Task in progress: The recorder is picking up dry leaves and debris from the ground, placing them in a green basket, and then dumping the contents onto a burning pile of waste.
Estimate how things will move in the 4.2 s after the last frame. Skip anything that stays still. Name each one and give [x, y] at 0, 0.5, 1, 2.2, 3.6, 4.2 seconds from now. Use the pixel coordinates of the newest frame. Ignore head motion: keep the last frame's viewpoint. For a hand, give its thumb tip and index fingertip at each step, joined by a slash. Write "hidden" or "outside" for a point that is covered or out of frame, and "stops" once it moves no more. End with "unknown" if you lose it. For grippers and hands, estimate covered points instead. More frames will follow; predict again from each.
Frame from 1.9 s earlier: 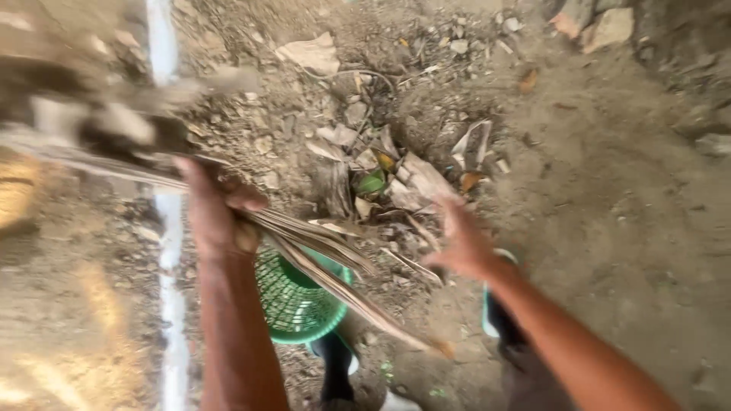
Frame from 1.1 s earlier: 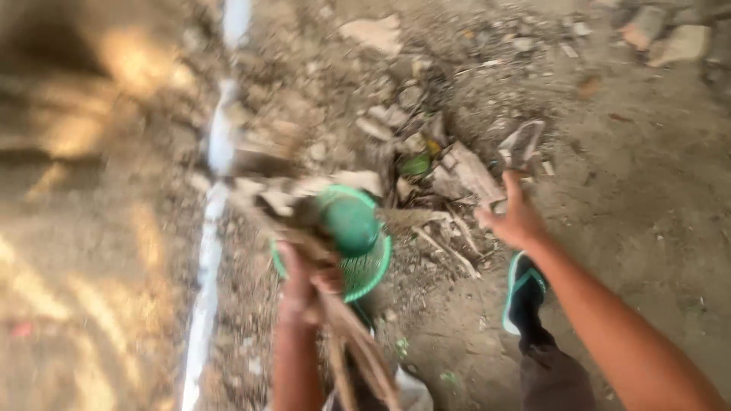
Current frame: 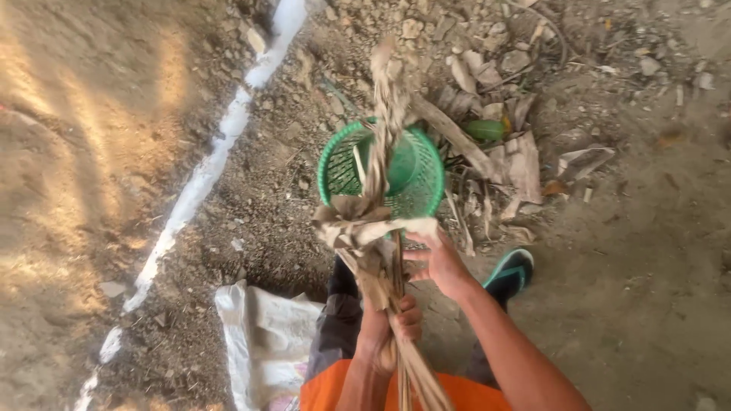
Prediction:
green plastic basket: [380, 177] [380, 177] [380, 177] [365, 161] outside outside
bundle of long dry leaves: [379, 245] [373, 196] [378, 185] [348, 139] outside outside
left hand: [372, 280]/[402, 304] [369, 185]/[391, 190] [363, 172]/[381, 178] [317, 197]/[274, 184] outside outside
right hand: [431, 229]/[415, 227] [418, 193]/[403, 204] [410, 200]/[419, 198] [411, 184]/[416, 178] outside outside

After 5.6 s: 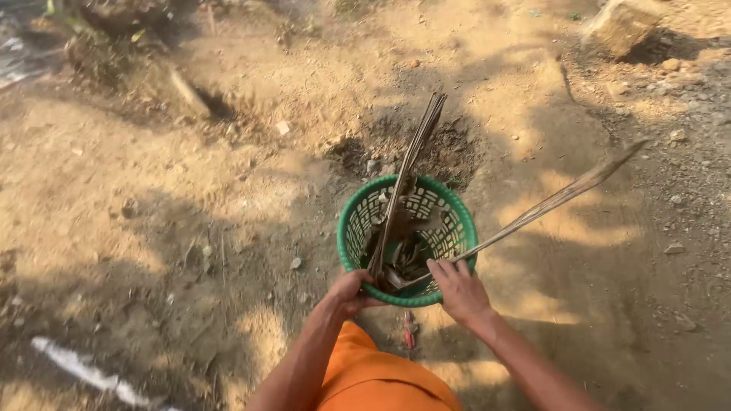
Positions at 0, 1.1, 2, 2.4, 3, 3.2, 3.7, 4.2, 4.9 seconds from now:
green plastic basket: [407, 241] [307, 15] outside outside outside outside outside outside outside
bundle of long dry leaves: [397, 242] [304, 21] outside outside outside outside outside outside outside
left hand: [368, 275]/[363, 267] [311, 41]/[272, 3] outside outside outside outside outside outside outside
right hand: [449, 290]/[428, 260] [345, 42]/[347, 46] outside outside outside outside outside outside outside

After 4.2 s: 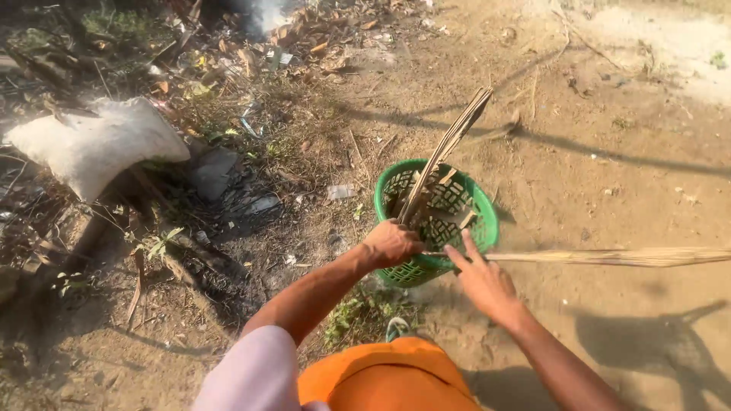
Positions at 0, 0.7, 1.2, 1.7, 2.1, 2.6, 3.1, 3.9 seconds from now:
green plastic basket: [435, 219] [478, 129] [399, 83] [306, 32] outside outside outside outside
bundle of long dry leaves: [420, 215] [462, 131] [384, 84] [298, 35] outside outside outside outside
left hand: [418, 259]/[414, 255] [459, 167]/[460, 165] [387, 118]/[392, 116] [309, 67]/[313, 62] [345, 22]/[352, 18] outside outside outside/[182, 16]
right hand: [465, 276]/[451, 249] [498, 172]/[492, 158] [415, 122]/[409, 110] [333, 59]/[327, 55] [363, 17]/[364, 12] outside outside outside

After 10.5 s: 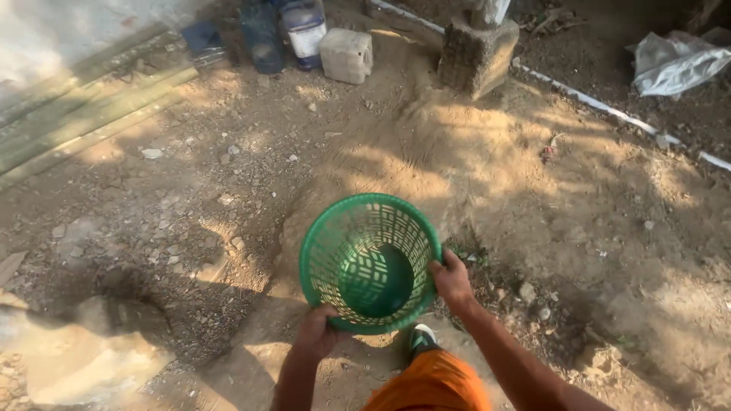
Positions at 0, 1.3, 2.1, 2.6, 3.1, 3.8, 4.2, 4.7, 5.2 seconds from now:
green plastic basket: [370, 264] [481, 63] outside outside outside outside [708, 4] outside outside
left hand: [335, 311]/[342, 301] [440, 67]/[447, 70] outside/[530, 5] outside outside outside [664, 5]/[664, 11] outside outside
right hand: [432, 265]/[430, 260] [511, 85]/[519, 87] outside unknown

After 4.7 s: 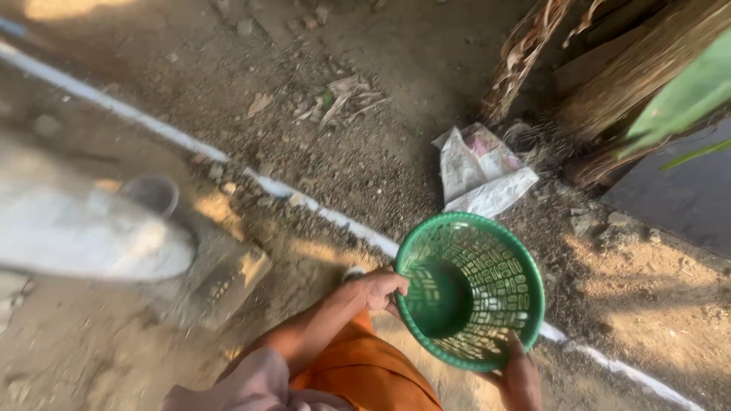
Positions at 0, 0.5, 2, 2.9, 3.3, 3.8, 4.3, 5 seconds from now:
green plastic basket: [468, 291] [472, 149] [457, 69] [383, 22] outside [342, 39] [339, 28] [361, 89]
left hand: [406, 290]/[416, 284] [420, 158]/[423, 150] [423, 91]/[422, 88] [378, 47]/[372, 52] [388, 18]/[381, 20] [354, 61]/[348, 66] [361, 42]/[354, 49] [387, 95]/[384, 110]
right hand: [514, 332]/[497, 335] [512, 184]/[509, 189] [490, 79]/[488, 76] outside outside [364, 14]/[359, 18] [352, 2]/outside [354, 65]/[343, 69]

